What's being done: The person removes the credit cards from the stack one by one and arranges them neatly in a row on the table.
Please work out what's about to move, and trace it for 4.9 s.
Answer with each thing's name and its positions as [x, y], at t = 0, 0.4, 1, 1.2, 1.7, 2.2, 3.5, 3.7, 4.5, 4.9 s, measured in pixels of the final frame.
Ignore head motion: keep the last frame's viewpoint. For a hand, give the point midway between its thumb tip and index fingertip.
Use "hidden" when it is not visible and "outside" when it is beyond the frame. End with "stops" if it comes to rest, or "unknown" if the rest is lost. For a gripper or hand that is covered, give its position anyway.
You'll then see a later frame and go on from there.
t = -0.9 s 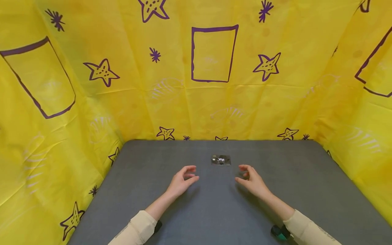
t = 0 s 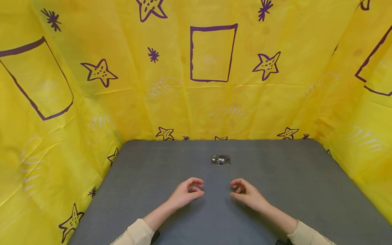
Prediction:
left hand: [201, 190] [203, 190] [205, 174] [208, 169] [211, 162] [212, 161] [213, 160] [213, 160] [213, 161] [209, 164]
right hand: [230, 191] [229, 192] [230, 178] [230, 172] [229, 162] [226, 161] [226, 161] [226, 161] [226, 160] [222, 163]

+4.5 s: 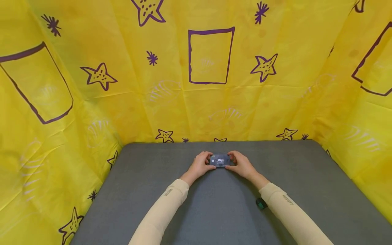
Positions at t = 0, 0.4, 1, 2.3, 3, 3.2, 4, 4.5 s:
black VIP card: [220, 161] [217, 163] [201, 173] [167, 187] [163, 188] stops
left hand: [212, 162] [208, 165] [193, 175] [158, 190] [153, 191] stops
right hand: [225, 162] [222, 164] [209, 175] [173, 190] stops

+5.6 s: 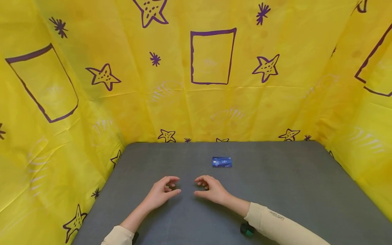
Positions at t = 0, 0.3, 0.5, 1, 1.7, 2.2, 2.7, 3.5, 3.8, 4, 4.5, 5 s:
left hand: [177, 187] [185, 190] [191, 194] [202, 201] [210, 206] [213, 197] [212, 183] [213, 167] [213, 165] stops
right hand: [192, 189] [201, 192] [206, 195] [219, 203] [233, 204] [231, 196] [230, 184] [228, 168] [228, 165] stops

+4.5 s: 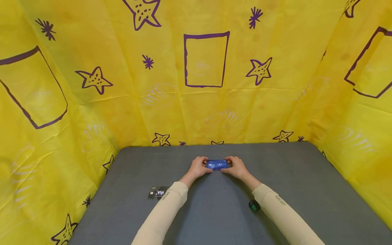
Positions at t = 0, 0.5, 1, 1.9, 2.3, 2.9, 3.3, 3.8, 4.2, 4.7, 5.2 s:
blue VIP card: [217, 165] [217, 165] [217, 164] [216, 165] [215, 166] [213, 173] [212, 178] [208, 185] [203, 190] [196, 192] [188, 193]
left hand: [208, 166] [209, 166] [208, 166] [208, 167] [206, 168] [204, 175] [202, 180] [198, 188] [194, 193] [186, 195] [177, 196]
right hand: [222, 166] [221, 166] [221, 166] [220, 166] [220, 169] [219, 175] [217, 180] [214, 188] [210, 193] [202, 195] [193, 196]

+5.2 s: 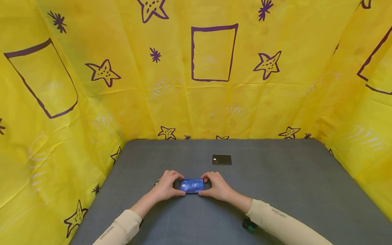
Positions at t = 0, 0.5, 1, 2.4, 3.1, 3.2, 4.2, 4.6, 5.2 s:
left hand: [182, 188] [178, 187] [177, 186] [176, 186] [184, 186] [185, 187] [204, 195] [209, 197] [217, 196]
right hand: [197, 189] [193, 188] [192, 187] [192, 187] [198, 187] [199, 187] [221, 196] [227, 198] [232, 196]

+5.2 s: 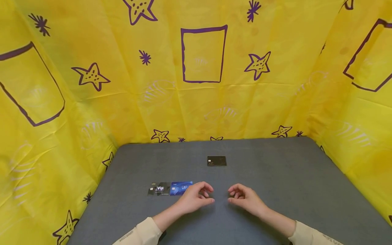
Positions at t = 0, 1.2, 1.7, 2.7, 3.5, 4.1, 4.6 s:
left hand: [212, 198] [208, 171] [207, 165] [208, 162] stops
right hand: [227, 197] [226, 173] [223, 165] [222, 162] stops

